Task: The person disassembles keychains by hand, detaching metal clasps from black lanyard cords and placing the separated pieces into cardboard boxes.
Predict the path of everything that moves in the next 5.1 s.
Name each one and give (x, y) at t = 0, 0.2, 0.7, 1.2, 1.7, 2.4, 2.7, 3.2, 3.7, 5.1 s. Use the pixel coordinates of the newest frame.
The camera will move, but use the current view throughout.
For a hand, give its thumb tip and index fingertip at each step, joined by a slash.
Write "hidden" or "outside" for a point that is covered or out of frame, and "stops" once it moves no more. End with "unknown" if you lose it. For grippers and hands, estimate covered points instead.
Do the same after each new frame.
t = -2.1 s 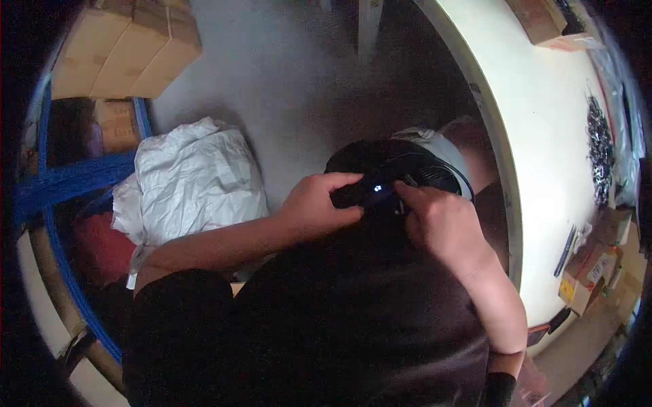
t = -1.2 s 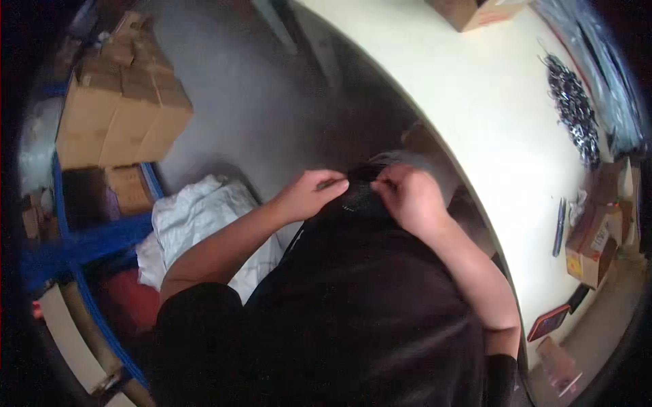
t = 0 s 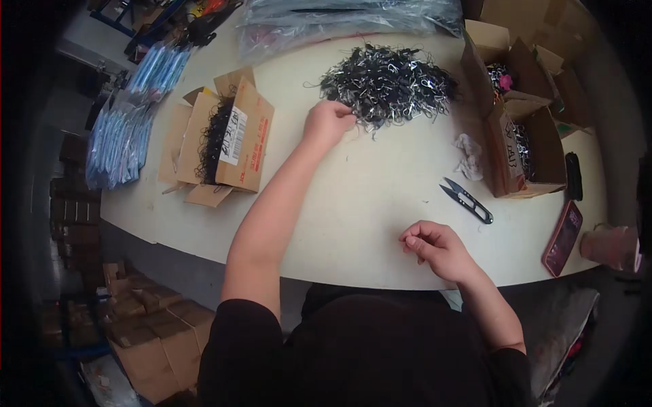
black cord keychain with metal clasp: (351, 112) (342, 108) (365, 142) (376, 161) (385, 174) (396, 183) (397, 182) (393, 185) (393, 186) (393, 178)
bunch of black lanyard cords: hidden hidden (339, 190) (366, 205) (366, 203) hidden hidden hidden hidden (362, 185)
left hand: (352, 119)/(346, 113) (337, 114)/(334, 109) (360, 149)/(359, 144) (371, 158)/(375, 156) (375, 168)/(374, 152) (386, 182)/(390, 176) (387, 184)/(392, 177) (382, 185)/(386, 179) (382, 182)/(382, 182) (390, 182)/(390, 171)
right hand: (406, 239)/(403, 244) (403, 227)/(400, 230) (394, 183)/(388, 187) (391, 177)/(385, 174) (394, 185)/(390, 187) (397, 183)/(395, 186) (398, 182)/(396, 186) (396, 185)/(396, 188) (396, 189)/(400, 188) (400, 182)/(400, 178)

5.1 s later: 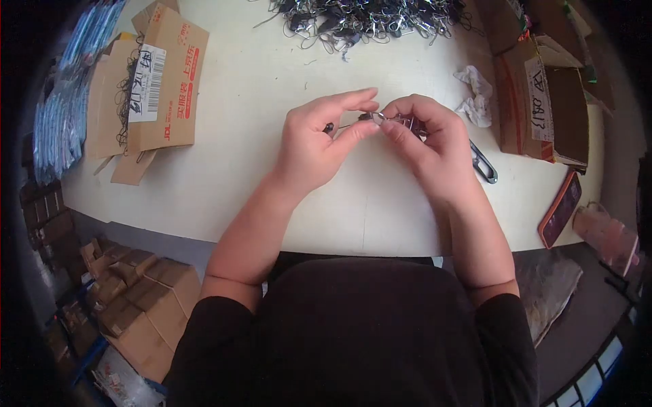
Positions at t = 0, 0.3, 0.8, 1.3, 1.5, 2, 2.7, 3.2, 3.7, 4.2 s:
black cord keychain with metal clasp: hidden hidden hidden hidden hidden hidden (331, 26) (379, 114) (382, 113) (385, 123)
bunch of black lanyard cords: (329, 128) (327, 129) (338, 135) (324, 110) (294, 103) (289, 100) (285, 83) (322, 112) (311, 107) (303, 121)
handful of silver metal clasps: hidden hidden hidden (391, 133) (438, 132) (440, 116) (428, 131) hidden hidden hidden
left hand: (373, 123)/(372, 108) (365, 121)/(366, 107) (374, 124)/(378, 106) (310, 85)/(318, 85) (291, 78)/(300, 78) (291, 46)/(308, 50) (317, 12)/(316, 16) (359, 98)/(361, 98) (338, 92)/(334, 60) (325, 92)/(337, 68)
right hand: (388, 125)/(387, 119) (387, 127)/(386, 120) (395, 126)/(393, 124) (396, 131)/(394, 133) (434, 109)/(433, 120) (435, 86)/(428, 86) (422, 93)/(400, 93) (385, 129)/(379, 119) (395, 116)/(387, 119) (392, 118)/(386, 120)

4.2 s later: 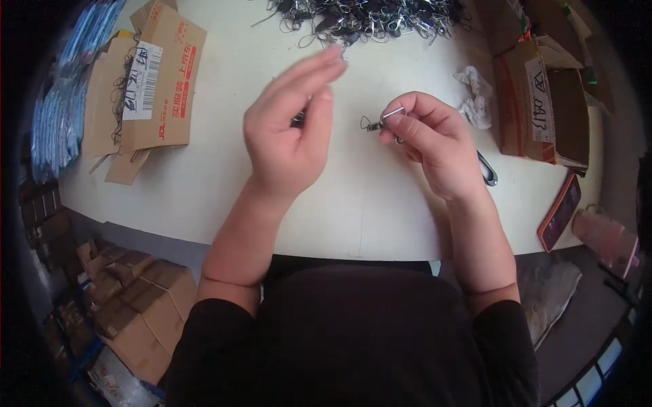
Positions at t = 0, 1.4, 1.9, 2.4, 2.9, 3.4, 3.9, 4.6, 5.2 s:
bunch of black lanyard cords: (298, 119) (336, 135) (337, 139) (337, 138) (342, 129) (341, 128) (338, 131) (330, 123) (328, 124)
left hand: (322, 89)/(334, 64) (379, 139)/(383, 122) (374, 126)/(378, 117) (369, 122)/(374, 115) (360, 119)/(362, 121) (360, 120)/(361, 124) (374, 126)/(386, 106) (374, 123)/(372, 112) (364, 114)/(363, 106)
right hand: (391, 117)/(385, 119) (398, 128)/(393, 135) (394, 120)/(389, 126) (392, 120)/(390, 128) (389, 123)/(390, 125) (393, 131)/(393, 126) (388, 128)/(389, 124) (398, 128)/(397, 120) (401, 127)/(400, 122)

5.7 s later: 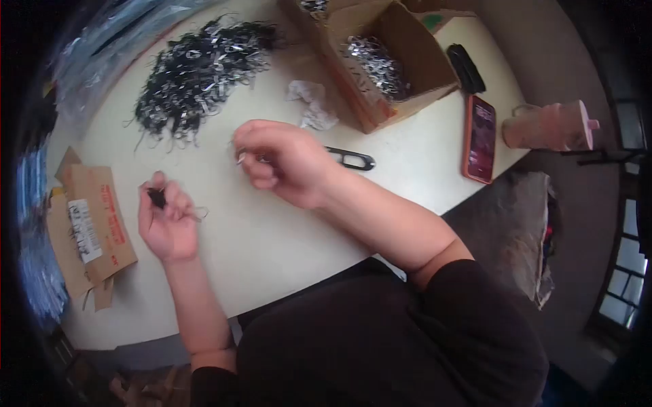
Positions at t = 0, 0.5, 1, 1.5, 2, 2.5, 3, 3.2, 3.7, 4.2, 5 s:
black cord keychain with metal clasp: hidden hidden hidden (176, 137) (213, 165) (208, 178) (216, 186) (220, 191) (230, 198) (232, 198) (223, 197)
black cord keychain with metal clasp: hidden hidden hidden hidden (237, 148) (227, 139) (232, 141) stops
bunch of black lanyard cords: (158, 199) (158, 180) (160, 183) (163, 186) (174, 182) (166, 197) (155, 208) (183, 226) hidden hidden hidden
handful of silver metal clasps: (250, 159) (275, 156) (263, 157) (261, 165) (256, 153) (247, 171) (247, 181) (247, 184) (252, 193) (253, 193) (248, 197)
left hand: (147, 193)/(152, 189) (139, 153)/(156, 140) (174, 118)/(170, 111) (164, 127)/(165, 131) (195, 154)/(196, 151) (183, 170)/(186, 164) (168, 184)/(160, 172) (194, 198)/(185, 176) (215, 207)/(214, 194) (219, 210)/(218, 199) (211, 199)/(213, 194)
right hand: (245, 140)/(239, 145) (255, 112)/(254, 131) (247, 118)/(241, 135) (234, 144)/(222, 150) (225, 164)/(227, 160) (219, 186)/(213, 164) (219, 200)/(221, 200) (222, 202)/(225, 203) (232, 210)/(234, 206) (236, 208)/(238, 204) (229, 203)/(233, 199)

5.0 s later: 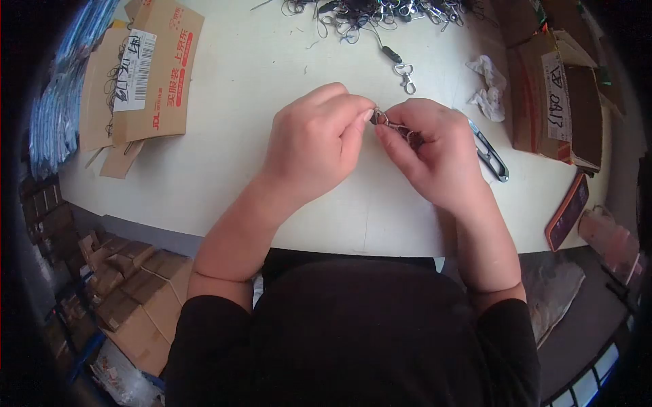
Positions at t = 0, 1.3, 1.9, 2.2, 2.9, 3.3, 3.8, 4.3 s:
black cord keychain with metal clasp: (399, 64) (399, 64) (399, 64) (399, 64) (400, 59) (400, 100) (383, 110) (393, 117)
bunch of black lanyard cords: hidden (325, 119) (304, 98) (301, 98) (317, 123) (336, 113) (318, 101) (328, 131)
handful of silver metal clasps: (415, 138) (424, 128) (493, 116) (612, 126) hidden hidden hidden hidden
left hand: (361, 111)/(366, 107) (371, 123)/(373, 101) (292, 60)/(299, 71) (295, 60)/(308, 70) (334, 78)/(351, 82) (375, 113)/(379, 104) (351, 89)/(360, 88) (371, 118)/(376, 96)
right hand: (386, 130)/(392, 128) (393, 124)/(397, 120) (511, 74)/(499, 95) (624, 103)/(619, 92) (404, 63)/(410, 58) (409, 87)/(401, 90) (393, 121)/(389, 118) (397, 125)/(392, 120)

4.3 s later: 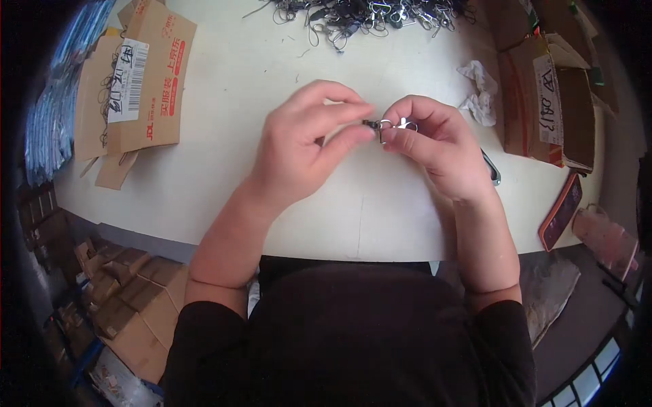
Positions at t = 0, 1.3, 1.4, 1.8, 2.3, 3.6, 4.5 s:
bunch of black lanyard cords: (320, 141) (329, 148) (324, 148) (330, 154) (335, 152) (327, 136) (327, 130)
left hand: (362, 128)/(366, 106) (363, 135)/(372, 122) (361, 135)/(369, 120) (363, 139)/(371, 127) (363, 133)/(365, 129) (366, 139)/(377, 119) (367, 131)/(368, 114)

